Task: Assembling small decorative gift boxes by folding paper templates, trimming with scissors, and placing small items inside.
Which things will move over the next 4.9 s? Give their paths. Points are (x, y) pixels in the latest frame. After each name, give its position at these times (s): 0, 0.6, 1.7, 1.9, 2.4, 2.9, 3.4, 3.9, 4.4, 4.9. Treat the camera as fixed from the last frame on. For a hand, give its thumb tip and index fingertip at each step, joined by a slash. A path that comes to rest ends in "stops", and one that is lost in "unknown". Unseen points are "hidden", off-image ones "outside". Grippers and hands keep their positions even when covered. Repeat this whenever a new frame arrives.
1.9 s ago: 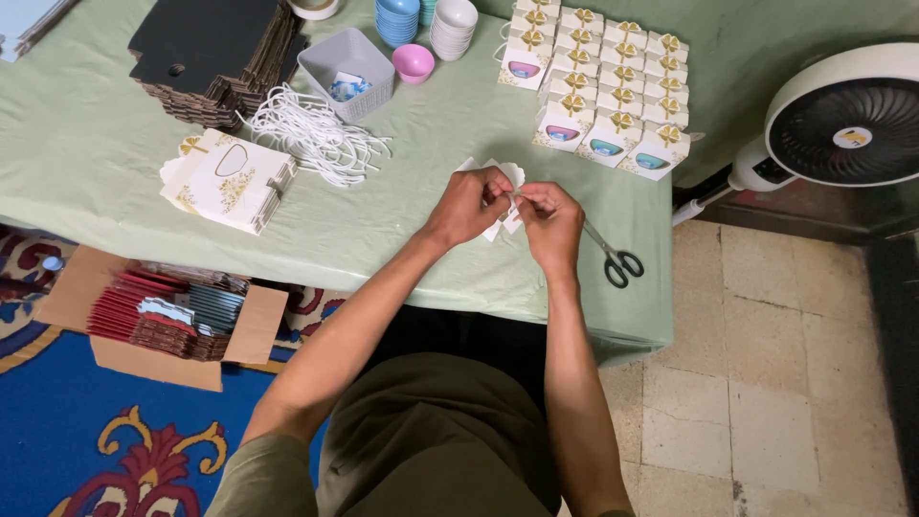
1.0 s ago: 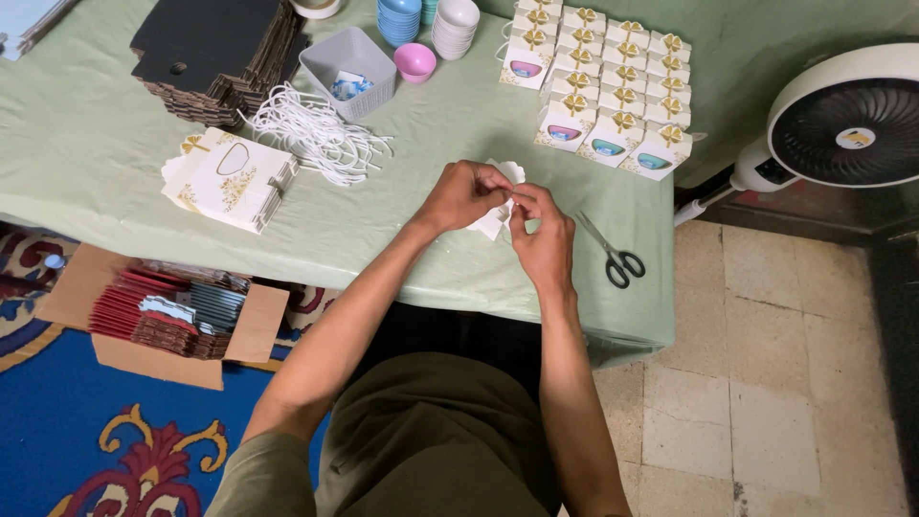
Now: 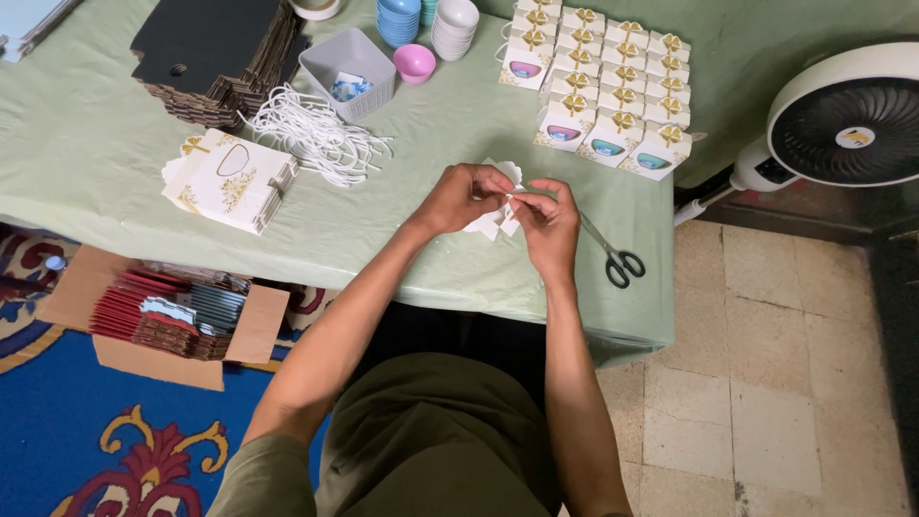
left hand: (505, 203)/(512, 192) (501, 200)/(510, 184) (503, 195)/(512, 187) (502, 194)/(512, 184) (502, 190)/(509, 179) stops
right hand: (512, 201)/(532, 183) (515, 201)/(539, 185) (505, 205)/(530, 193) (508, 206)/(521, 196) (509, 207)/(512, 198) (514, 207)/(513, 190) stops

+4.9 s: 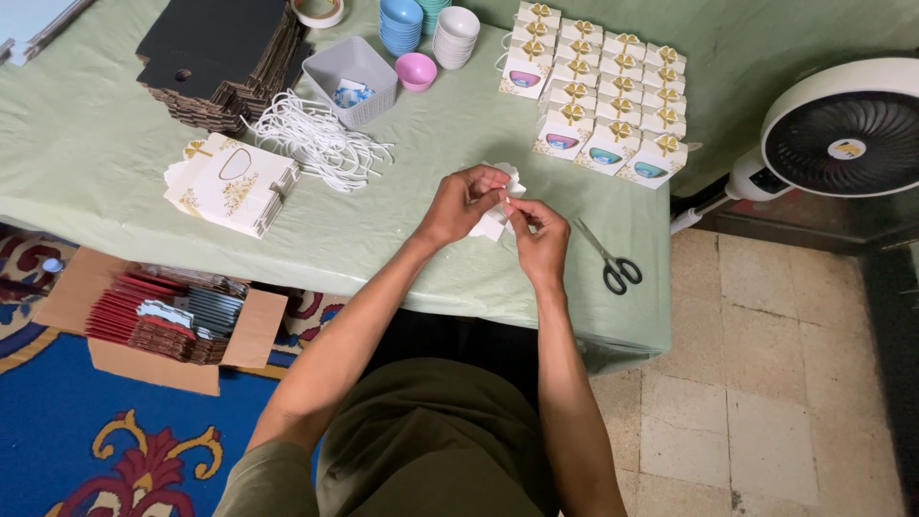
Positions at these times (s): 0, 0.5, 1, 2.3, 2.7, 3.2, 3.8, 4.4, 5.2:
left hand: (508, 194)/(510, 180) (512, 207)/(510, 190) (511, 201)/(510, 195) (509, 188)/(508, 187) (511, 196)/(513, 190) (504, 206)/(508, 196) (506, 212)/(511, 201) (504, 214)/(511, 205) (469, 185)/(465, 173)
right hand: (506, 207)/(508, 198) (509, 205)/(511, 198) (507, 206)/(509, 200) (509, 208)/(510, 201) (539, 207)/(544, 199) (517, 217)/(529, 213) (530, 217)/(548, 210) (552, 214)/(572, 212) (510, 214)/(523, 210)

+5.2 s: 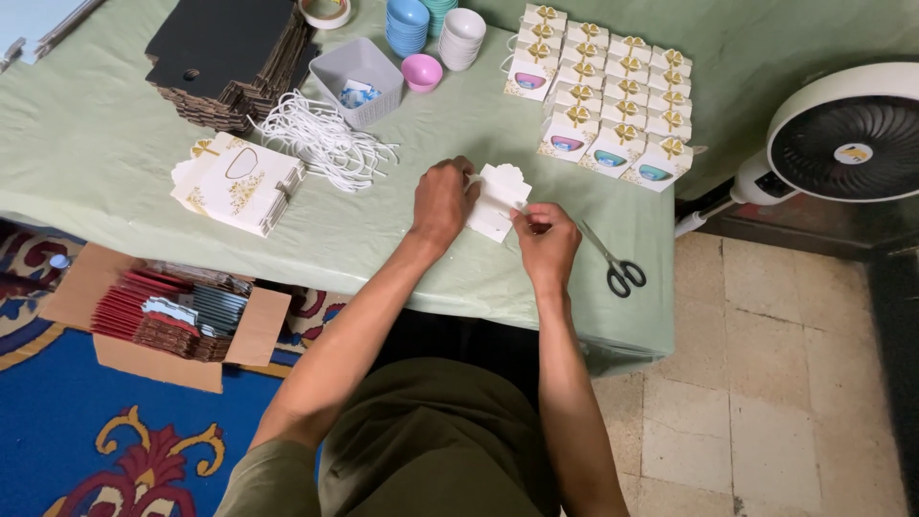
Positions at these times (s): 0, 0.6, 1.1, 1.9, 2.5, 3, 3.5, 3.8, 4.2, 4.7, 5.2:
white and gold paper gift box: (495, 201) (489, 202) (465, 200) (494, 213) (494, 213) (494, 213) (494, 213) (494, 213) (494, 213) (492, 203) (491, 203)
small pink bowl: (421, 72) (421, 72) (421, 72) (450, 93) (463, 106) (503, 152) (502, 177) (501, 181) (502, 181) (496, 187) (494, 174)
left hand: (473, 186)/(470, 174) (468, 200)/(468, 193) (445, 165)/(447, 169) (432, 100)/(439, 98) (451, 116)/(448, 126) (500, 133)/(512, 139) (501, 153)/(509, 166) (500, 153)/(509, 165) (498, 157)/(503, 159) (472, 215)/(483, 178) (476, 190)/(479, 180)
right hand: (514, 215)/(528, 211) (524, 206)/(526, 200) (528, 188)/(527, 183) (473, 119)/(464, 102) (465, 128)/(465, 123) (519, 147)/(518, 129) (514, 188)/(519, 155) (506, 191)/(515, 157) (504, 196)/(514, 160) (501, 204)/(505, 171) (502, 192)/(498, 163)

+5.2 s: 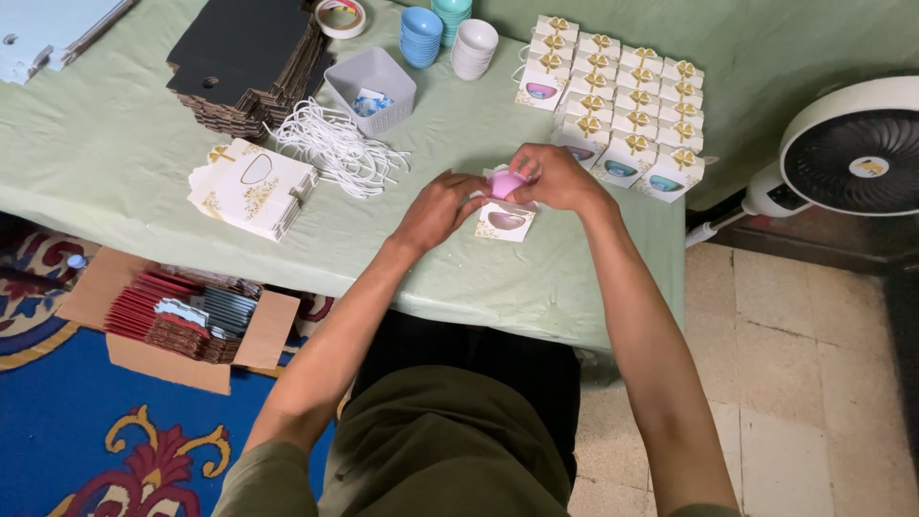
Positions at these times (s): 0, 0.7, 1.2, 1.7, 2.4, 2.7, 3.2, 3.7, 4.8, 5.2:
small pink bowl: (507, 184) (505, 220) (505, 218) (502, 212) (514, 214) stops
small blue and white packet: hidden hidden hidden hidden hidden hidden (358, 96) (371, 94) (499, 174) (526, 203)
left hand: (489, 200)/(492, 190) (487, 196)/(490, 195) (486, 195)/(488, 195) (482, 203)/(483, 197) (366, 115)/(371, 111) (342, 86)/(345, 85) (345, 96)/(348, 88) (358, 94)/(358, 84) (503, 160)/(506, 149) (529, 191)/(534, 180)
right hand: (515, 202)/(512, 173) (517, 200)/(511, 190) (513, 195)/(508, 194) (504, 206)/(499, 196) (420, 118)/(413, 112) (380, 95)/(373, 87) (361, 110)/(361, 93) (378, 99)/(374, 91) (510, 171)/(510, 159) (537, 201)/(539, 192)

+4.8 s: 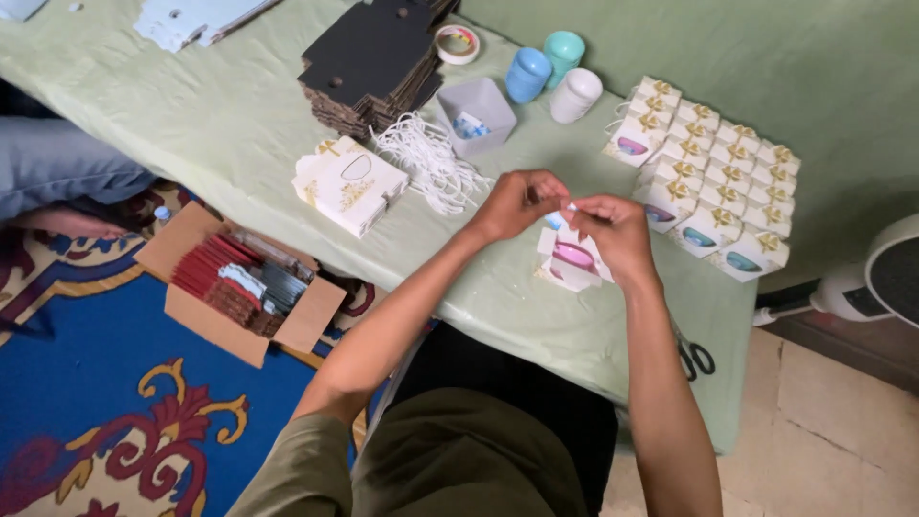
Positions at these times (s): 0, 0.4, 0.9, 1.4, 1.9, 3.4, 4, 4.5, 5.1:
white and gold paper gift box: (573, 257) (573, 257) (558, 243) (553, 244) (551, 264) (549, 263) (557, 248) stops
small pink bowl: (573, 256) (567, 249) (559, 241) (553, 244) (550, 266) (547, 262) (558, 245) (552, 252) (552, 253)
small blue and white packet: (557, 217) (580, 250) (577, 248) (575, 242) (571, 234) (550, 271) (554, 265) hidden hidden
left hand: (564, 204)/(569, 195) (586, 239)/(592, 229) (539, 262)/(566, 252) (535, 255)/(542, 247) (549, 241)/(552, 247) (547, 239)/(553, 240) (554, 250)/(563, 247) (523, 245)/(522, 236) (534, 244)/(527, 228)
right hand: (569, 216)/(570, 203) (593, 250)/(595, 240) (588, 250)/(590, 240) (586, 245)/(588, 237) (578, 239)/(576, 230) (569, 234)/(561, 244) (596, 246)/(608, 242) (591, 263)/(600, 258) (589, 259)/(598, 256)

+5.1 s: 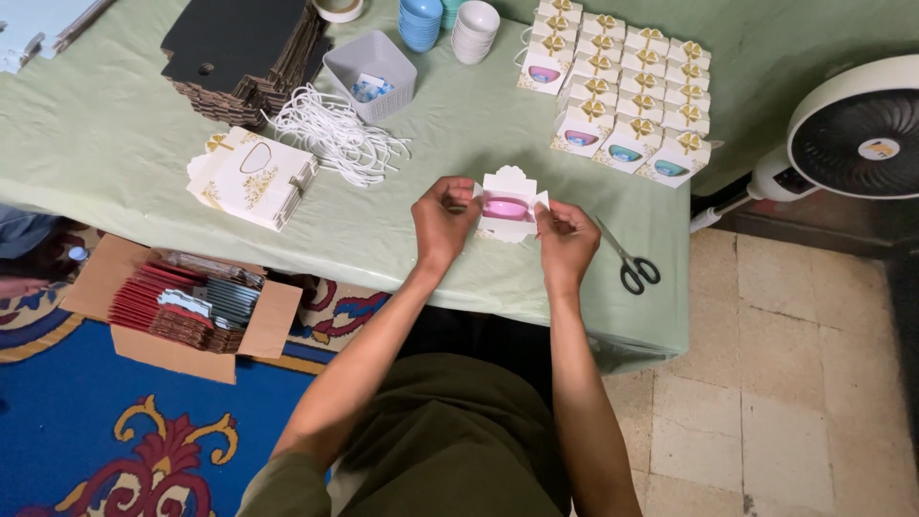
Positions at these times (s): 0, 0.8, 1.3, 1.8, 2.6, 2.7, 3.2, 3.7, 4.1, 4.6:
left hand: (480, 201)/(471, 185) (503, 217)/(504, 201) (504, 215)/(502, 203) (502, 216)/(501, 202) (498, 222)/(498, 196) (494, 227)/(489, 196) (478, 214)/(487, 215) (477, 194)/(490, 211) (487, 185)/(489, 215) (487, 183)/(489, 216)
right hand: (538, 207)/(547, 203) (527, 214)/(530, 204) (525, 215)/(525, 208) (523, 222)/(527, 210) (536, 222)/(541, 209) (547, 211)/(555, 201) (524, 211)/(533, 201) (517, 224)/(528, 217) (522, 225)/(528, 213) (518, 207)/(523, 198)

